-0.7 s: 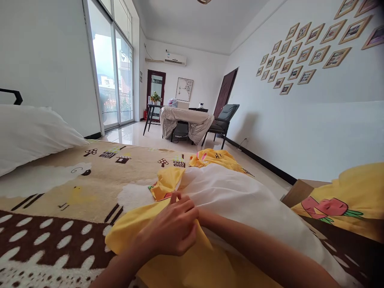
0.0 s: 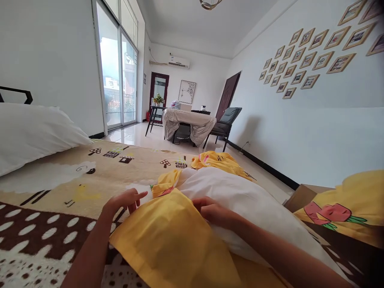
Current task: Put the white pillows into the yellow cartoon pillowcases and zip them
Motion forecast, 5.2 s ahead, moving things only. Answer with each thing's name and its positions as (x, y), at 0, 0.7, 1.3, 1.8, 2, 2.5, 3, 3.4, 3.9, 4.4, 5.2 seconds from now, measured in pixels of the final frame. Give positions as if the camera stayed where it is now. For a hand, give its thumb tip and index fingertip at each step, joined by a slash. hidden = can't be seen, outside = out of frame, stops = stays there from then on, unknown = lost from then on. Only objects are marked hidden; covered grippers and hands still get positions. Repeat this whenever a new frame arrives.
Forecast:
yellow cartoon pillowcase: (179, 238) (189, 225) (191, 217) (192, 224) (194, 219) (192, 226) (194, 218) (197, 225) (198, 222) (199, 225) (197, 230)
left hand: (151, 195)/(140, 205) (171, 208)/(174, 198) (157, 179)/(155, 175) (160, 174)/(163, 171) (158, 175)/(161, 174) (175, 192)/(176, 189) (165, 178)/(165, 180) (174, 186)/(173, 184) (177, 182)/(173, 190) (176, 186)/(178, 185) (171, 192)/(166, 195)
right hand: (195, 217)/(184, 215) (207, 202)/(194, 183) (210, 186)/(207, 183) (168, 187)/(171, 192) (179, 170)/(181, 176) (174, 182)/(174, 187) (185, 166)/(186, 170) (179, 187)/(176, 186) (185, 181)/(180, 181) (186, 182)/(184, 182) (184, 183)/(183, 186)

